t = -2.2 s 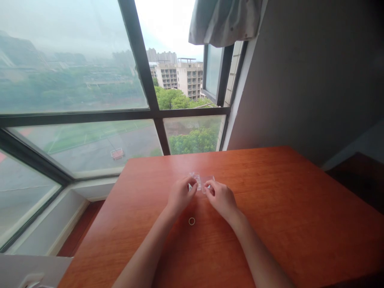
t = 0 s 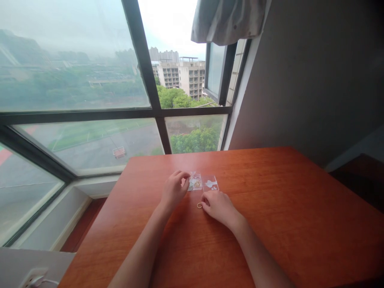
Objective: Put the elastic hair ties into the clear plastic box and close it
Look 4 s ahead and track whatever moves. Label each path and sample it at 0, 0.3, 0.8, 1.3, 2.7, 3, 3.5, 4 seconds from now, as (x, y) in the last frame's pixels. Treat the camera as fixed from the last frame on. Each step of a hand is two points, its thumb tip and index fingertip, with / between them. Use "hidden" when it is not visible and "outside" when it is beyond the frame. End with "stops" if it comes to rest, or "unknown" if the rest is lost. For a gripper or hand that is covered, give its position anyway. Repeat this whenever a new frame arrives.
clear plastic lid with white label: (211, 184) (211, 184) (211, 184) (211, 184) (210, 184) (209, 183) (200, 184) (200, 184)
left hand: (188, 179)/(190, 179) (189, 180)/(191, 180) (191, 182)/(195, 181) (195, 184)/(197, 185) (193, 190)/(187, 168) (192, 191)/(188, 174) (200, 195)/(196, 178) (200, 196)/(197, 175)
right hand: (204, 202)/(204, 205) (202, 203)/(203, 204) (206, 197)/(205, 200) (204, 197)/(205, 198) (218, 187)/(219, 183) (215, 185)/(214, 179) (205, 191)/(206, 184) (207, 192)/(201, 187)

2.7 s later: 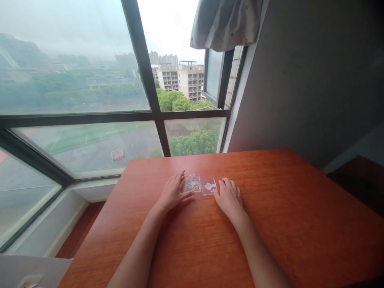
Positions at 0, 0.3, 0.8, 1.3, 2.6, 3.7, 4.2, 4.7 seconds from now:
clear plastic box: (193, 185) (192, 186) (197, 189) (198, 189) (200, 190) (225, 175) (230, 176) (233, 178)
clear plastic lid with white label: (209, 186) (208, 185) (200, 187) (199, 187) (200, 188) (225, 173) (230, 175) (233, 176)
bunch of pastel hair ties: (193, 186) (192, 186) (197, 190) (198, 190) (199, 191) (226, 176) (230, 178) (232, 179)
left hand: (192, 192)/(186, 170) (191, 194)/(187, 177) (199, 198)/(195, 180) (199, 198)/(196, 178) (200, 195)/(198, 181) (194, 184)/(196, 184) (195, 185)/(196, 186) (197, 196)/(201, 194)
right hand: (217, 189)/(218, 186) (214, 188)/(213, 181) (204, 193)/(205, 187) (206, 194)/(200, 190) (205, 195)/(199, 186) (224, 181)/(229, 167) (230, 179)/(233, 168) (201, 193)/(196, 194)

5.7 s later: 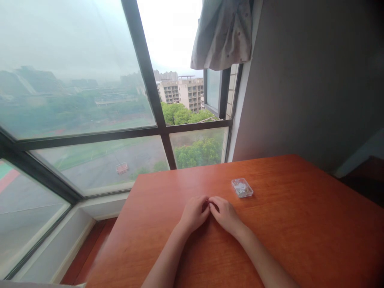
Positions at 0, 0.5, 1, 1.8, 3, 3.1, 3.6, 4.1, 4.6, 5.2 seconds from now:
clear plastic box: (242, 188) (242, 188) (242, 188) (242, 188) (216, 198) (214, 199) (208, 203) (173, 199) (163, 200) (200, 178)
clear plastic lid with white label: (242, 186) (242, 186) (242, 186) (242, 186) (216, 195) (214, 198) (212, 200) (214, 197) (213, 198) (212, 200)
bunch of pastel hair ties: (242, 190) (242, 190) (242, 190) (242, 190) (216, 199) (214, 201) (209, 206) (173, 200) (168, 211) (168, 211)
left hand: (208, 208)/(210, 207) (208, 208)/(211, 207) (209, 207)/(211, 208) (209, 207)/(211, 207) (215, 214)/(209, 187) (213, 210)/(209, 188) (215, 217)/(212, 195) (174, 210)/(178, 187) (161, 211)/(171, 190) (202, 183)/(203, 169)
right hand: (212, 205)/(207, 206) (212, 205)/(207, 206) (212, 204)/(208, 206) (213, 205)/(208, 207) (216, 199)/(219, 187) (212, 203)/(215, 187) (212, 203)/(210, 191) (214, 199)/(212, 191) (214, 201)/(212, 191) (212, 204)/(210, 193)

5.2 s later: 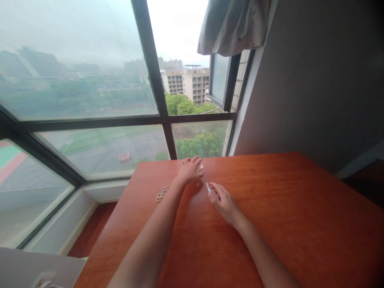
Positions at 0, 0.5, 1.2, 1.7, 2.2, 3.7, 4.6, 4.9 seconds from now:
clear plastic box: (199, 170) (191, 178) (197, 171) (175, 184) (169, 174) (171, 177) stops
clear plastic lid with white label: (210, 190) (210, 191) (213, 190) (210, 194) (189, 191) stops
left hand: (201, 174)/(202, 161) (194, 182)/(198, 173) (200, 172)/(202, 167) (175, 193)/(181, 184) (174, 179)/(168, 163) (210, 203)/(213, 199) (209, 207)/(212, 204) (209, 208)/(213, 204)
right hand: (209, 195)/(208, 184) (208, 195)/(208, 184) (208, 196)/(208, 184) (207, 199)/(207, 186) (217, 193)/(218, 181) (213, 197)/(207, 193) (213, 200)/(206, 199) (213, 200)/(205, 198)

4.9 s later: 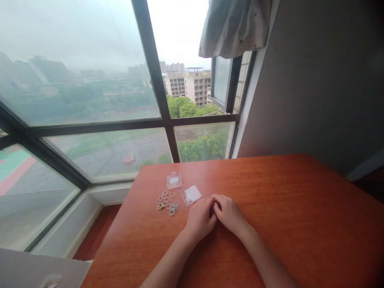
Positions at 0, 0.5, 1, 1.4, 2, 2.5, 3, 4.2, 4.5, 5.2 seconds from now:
clear plastic box: (174, 181) (174, 181) (174, 181) (174, 181) (174, 181) (175, 182) (199, 186) (206, 191) (202, 192) (205, 191)
clear plastic lid with white label: (191, 195) (191, 195) (191, 195) (191, 195) (191, 195) (191, 195) (201, 205) (228, 198) (226, 201) (222, 194)
bunch of pastel hair ties: (168, 202) (168, 202) (168, 202) (168, 202) (168, 202) (168, 202) hidden (199, 220) (198, 219) (199, 217)
left hand: (213, 212)/(217, 208) (213, 212)/(217, 208) (214, 212)/(217, 208) (213, 212)/(216, 207) (205, 204)/(211, 200) (177, 187)/(177, 180) (195, 198)/(198, 191) (201, 200)/(205, 201) (196, 201)/(200, 201) (199, 232)/(198, 214)
right hand: (217, 204)/(209, 203) (217, 204)/(210, 203) (216, 203)/(210, 203) (217, 203)/(210, 203) (216, 202)/(209, 199) (215, 202)/(209, 198) (209, 205)/(207, 204) (227, 194)/(219, 188) (235, 198)/(231, 192) (233, 196)/(231, 189)

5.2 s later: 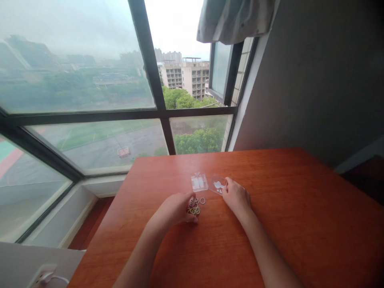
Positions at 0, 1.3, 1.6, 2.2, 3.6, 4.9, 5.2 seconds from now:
bunch of pastel hair ties: (194, 207) (206, 208) stops
pale pastel hair tie: (202, 201) (202, 201) (202, 201) (202, 201) (202, 201) (212, 201) (212, 202)
left hand: (194, 222)/(193, 205) (195, 190)/(197, 191) (196, 191)/(198, 189) (197, 190)/(198, 192) (203, 187)/(204, 189) (194, 178)/(195, 179) (195, 180)/(196, 181)
right hand: (227, 187)/(226, 181) (222, 186)/(220, 180) (218, 191)/(216, 191) (220, 190)/(218, 191) (212, 190)/(212, 192) (215, 203)/(214, 205) (216, 208)/(213, 206)

